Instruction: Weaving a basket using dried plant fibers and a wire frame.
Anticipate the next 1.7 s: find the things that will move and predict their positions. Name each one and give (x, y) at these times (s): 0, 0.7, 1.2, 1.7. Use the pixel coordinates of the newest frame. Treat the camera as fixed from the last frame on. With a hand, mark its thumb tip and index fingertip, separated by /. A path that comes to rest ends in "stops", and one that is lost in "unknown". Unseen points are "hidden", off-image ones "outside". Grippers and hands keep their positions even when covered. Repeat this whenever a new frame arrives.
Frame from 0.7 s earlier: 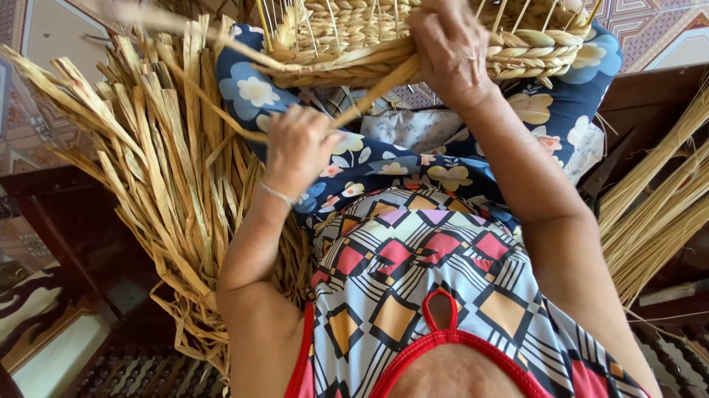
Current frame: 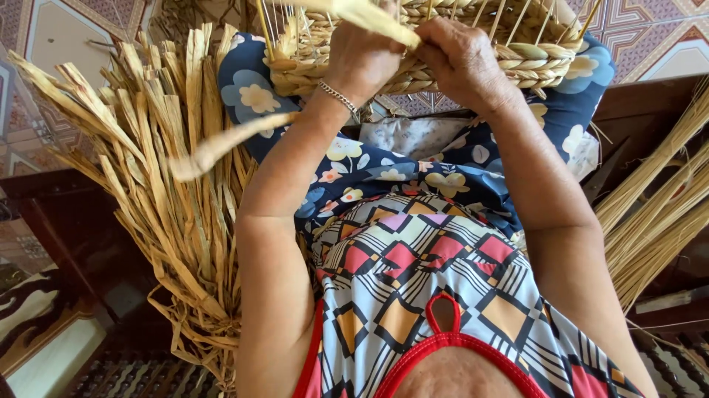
dried plant fiber strand: (360, 15) (296, 67) (297, 73) (290, 87)
dried plant fiber strand: (277, 119) (356, 103) (333, 124) (369, 44)
left hand: (403, 28)/(395, 31) (357, 67)/(340, 52) (349, 98)/(343, 91) (388, 89)/(385, 91)
right hand: (421, 45)/(420, 39) (405, 49)/(404, 53) (405, 44)/(391, 38) (399, 50)/(402, 48)

